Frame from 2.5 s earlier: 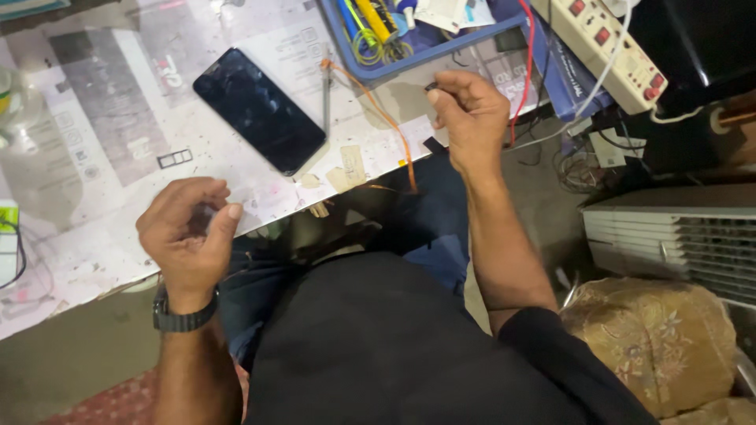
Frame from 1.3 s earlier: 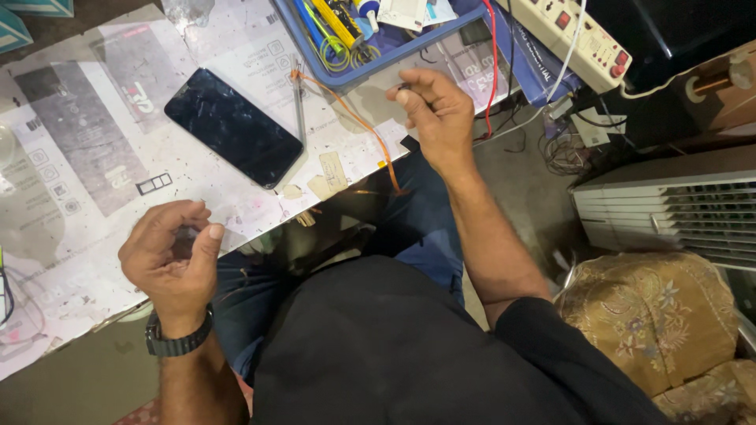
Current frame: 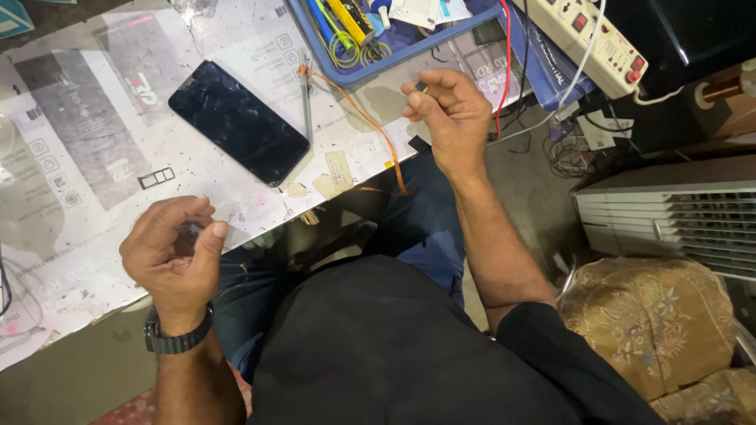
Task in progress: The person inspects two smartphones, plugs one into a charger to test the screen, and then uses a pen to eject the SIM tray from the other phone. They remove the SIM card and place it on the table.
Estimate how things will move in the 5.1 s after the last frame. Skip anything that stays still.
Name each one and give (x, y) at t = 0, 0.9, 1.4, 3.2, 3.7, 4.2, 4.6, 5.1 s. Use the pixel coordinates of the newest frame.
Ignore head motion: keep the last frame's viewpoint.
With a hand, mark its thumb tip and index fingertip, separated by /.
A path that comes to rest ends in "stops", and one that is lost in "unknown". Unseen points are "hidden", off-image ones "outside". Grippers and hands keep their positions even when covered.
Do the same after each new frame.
small black memory card: (421, 86) (416, 87) (420, 88) (146, 216) (151, 214) (143, 220) hidden hidden
right hand: (415, 95)/(424, 75) (410, 98)/(421, 78) (412, 99)/(424, 79) (152, 213)/(138, 212) (155, 214)/(145, 206) (142, 224)/(131, 219) outside outside

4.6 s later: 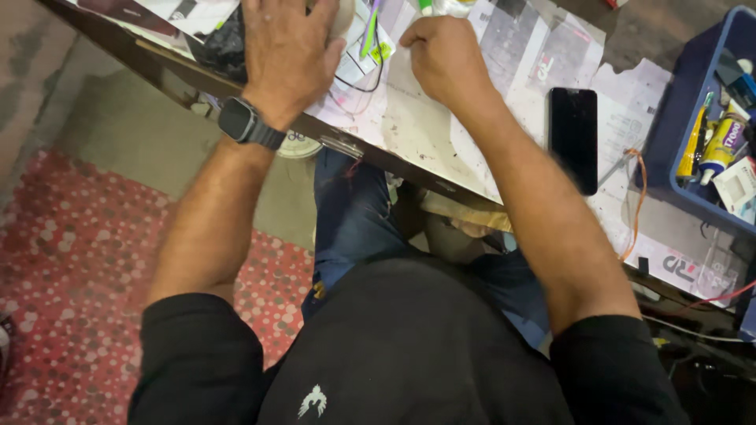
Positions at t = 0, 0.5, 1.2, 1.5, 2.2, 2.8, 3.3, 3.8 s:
white and green earphone box: (359, 56) (359, 56) (351, 57) (351, 53) (351, 52) (391, 51) (394, 61) (394, 61)
left hand: (336, 43)/(330, 7) (334, 34)/outside (332, 32)/outside (330, 29)/outside (332, 27)/outside (338, 42)/outside (376, 40)/(375, 38) outside
right hand: (412, 42)/(403, 37) (362, 48)/(392, 34) (361, 40)/(400, 15) (361, 43)/(400, 27) (362, 43)/(382, 43) (427, 70)/(439, 71) (464, 96)/(456, 91) (453, 102)/(456, 98)

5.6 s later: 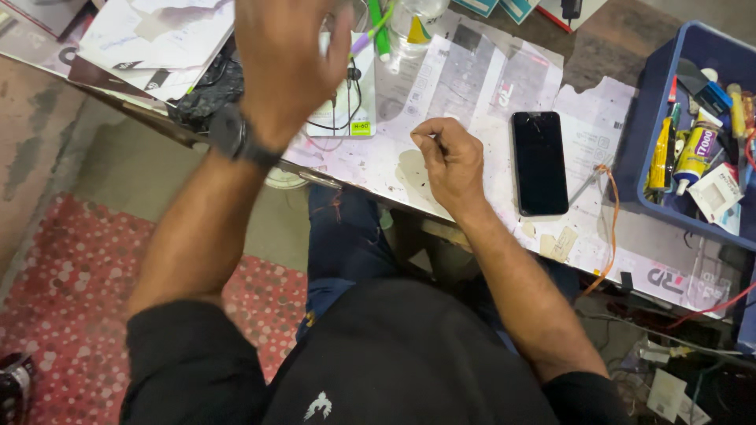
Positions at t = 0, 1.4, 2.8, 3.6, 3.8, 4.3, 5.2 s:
small black memory card: (428, 135) hidden hidden (478, 271) (473, 270) (505, 273) (563, 279)
wooden drawer with metal handle: (320, 178) (319, 182) (308, 228) (320, 228) (326, 225) (328, 222) (369, 239)
left hand: (333, 14)/(327, 9) (302, 180)/(306, 178) (284, 268)/(269, 256) (435, 253)/(447, 247) (452, 260)/(463, 248) (428, 251)/(434, 241) (491, 279)/(508, 274)
right hand: (418, 137)/(420, 131) (422, 143)/(431, 153) unknown

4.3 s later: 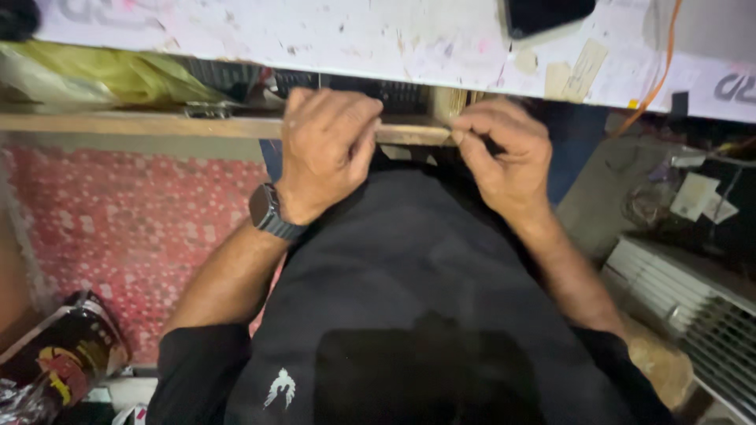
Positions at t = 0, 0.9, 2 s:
small black memory card: (487, 126) (572, 114) (529, 80)
wooden drawer with metal handle: (209, 120) (239, 142) (254, 120)
left hand: (374, 121)/(375, 106) (460, 145)/(481, 135) (516, 81)/(534, 55)
right hand: (460, 130)/(459, 122) (576, 121)/(607, 112) (581, 90)/(610, 67)

